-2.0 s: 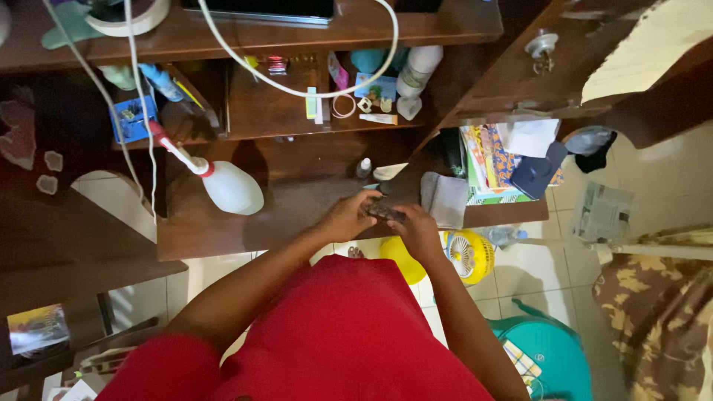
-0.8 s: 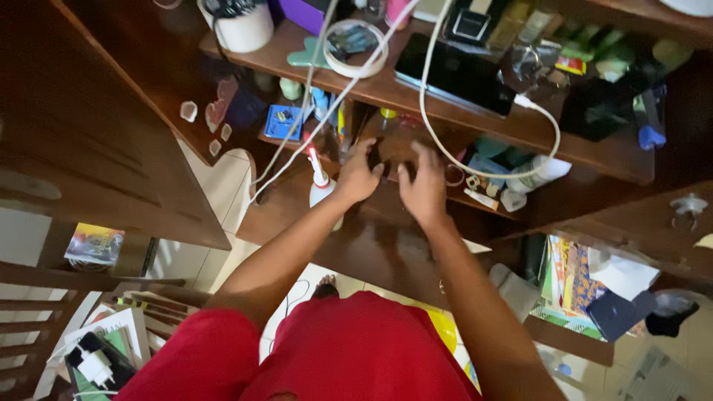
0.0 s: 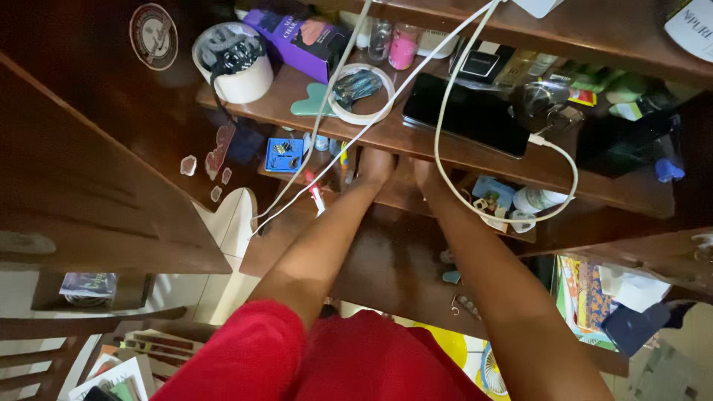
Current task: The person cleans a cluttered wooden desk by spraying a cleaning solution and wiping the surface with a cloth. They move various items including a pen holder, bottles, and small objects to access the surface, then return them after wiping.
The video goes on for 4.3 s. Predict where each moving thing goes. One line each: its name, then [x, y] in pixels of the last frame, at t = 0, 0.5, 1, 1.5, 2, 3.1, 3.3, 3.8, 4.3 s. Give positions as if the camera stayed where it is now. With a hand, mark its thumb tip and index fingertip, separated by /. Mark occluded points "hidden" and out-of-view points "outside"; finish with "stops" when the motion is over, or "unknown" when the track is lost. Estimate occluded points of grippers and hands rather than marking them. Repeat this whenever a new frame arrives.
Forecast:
yellow bottle with black cap: [391, 145] [394, 152] [352, 226] [335, 266] [387, 291] [431, 266] stops
red Eiffel Tower perfume bottle: hidden [406, 165] [390, 235] [370, 277] [436, 312] [504, 290] [506, 291] [502, 289] [498, 287]
small pale green and white packet: [436, 192] [436, 192] [436, 192] [436, 192] [436, 192] [436, 192] [436, 192] [449, 192] [433, 208]
left hand: [393, 139]/[394, 126] [386, 159]/[387, 136] [356, 235]/[345, 202] [326, 285]/[318, 251] [405, 304]/[399, 276] [429, 289]/[433, 259] [404, 280]/[412, 259] [449, 210]/[456, 169] [438, 223]/[446, 194]
right hand: [423, 122]/[415, 120] [400, 173]/[409, 144] [390, 252]/[385, 215] [378, 301]/[363, 254] [426, 334]/[433, 306] [488, 296]/[517, 286] [499, 302]/[530, 295] [454, 254]/[462, 240] [445, 222]/[443, 216]

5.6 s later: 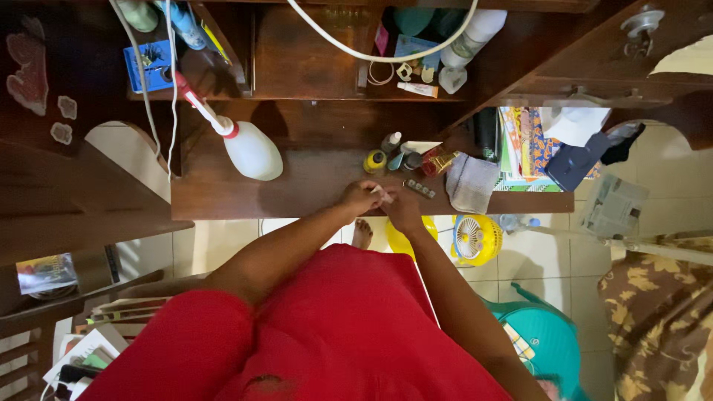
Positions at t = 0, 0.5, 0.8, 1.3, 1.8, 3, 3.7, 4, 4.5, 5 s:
small perfume bottle with gold cap: hidden hidden hidden hidden hidden [229, 226] [216, 224] [200, 217] [143, 238] [167, 221]
left hand: [383, 194]/[384, 192] [347, 196]/[343, 181] [303, 107]/[295, 89] [328, 18]/[322, 0] [297, 42]/[272, 21] [200, 231]/[191, 225] [212, 180]/[192, 174] [196, 199]/[173, 184] [176, 244]/[174, 223] [189, 215]/[176, 219]
right hand: [380, 202]/[385, 193] [370, 202]/[381, 183] [339, 159]/[342, 135] [306, 13]/outside [292, 34]/[298, 17] [239, 203]/[231, 201] [226, 221]/[234, 204] [211, 218]/[218, 200] [171, 228]/[164, 213] [240, 230]/[237, 222]

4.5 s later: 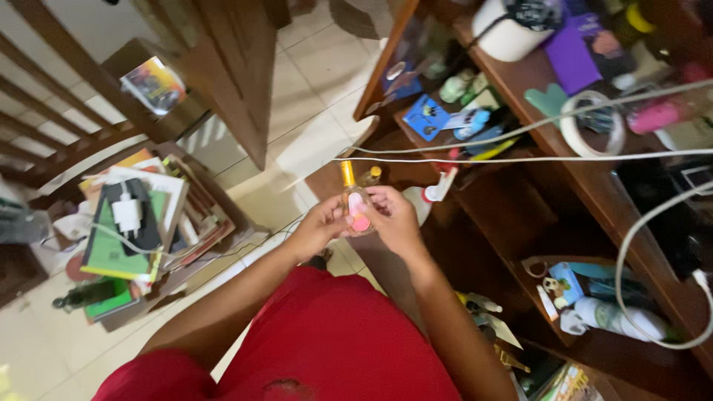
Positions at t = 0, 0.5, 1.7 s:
small perfume bottle with gold cap: [355, 204] [333, 178] [373, 171]
left hand: [355, 222]/[361, 202] [340, 184]/[329, 175] [417, 241]/[421, 242]
right hand: [361, 207]/[367, 192] [373, 244]/[372, 233] [469, 200]/[467, 185]

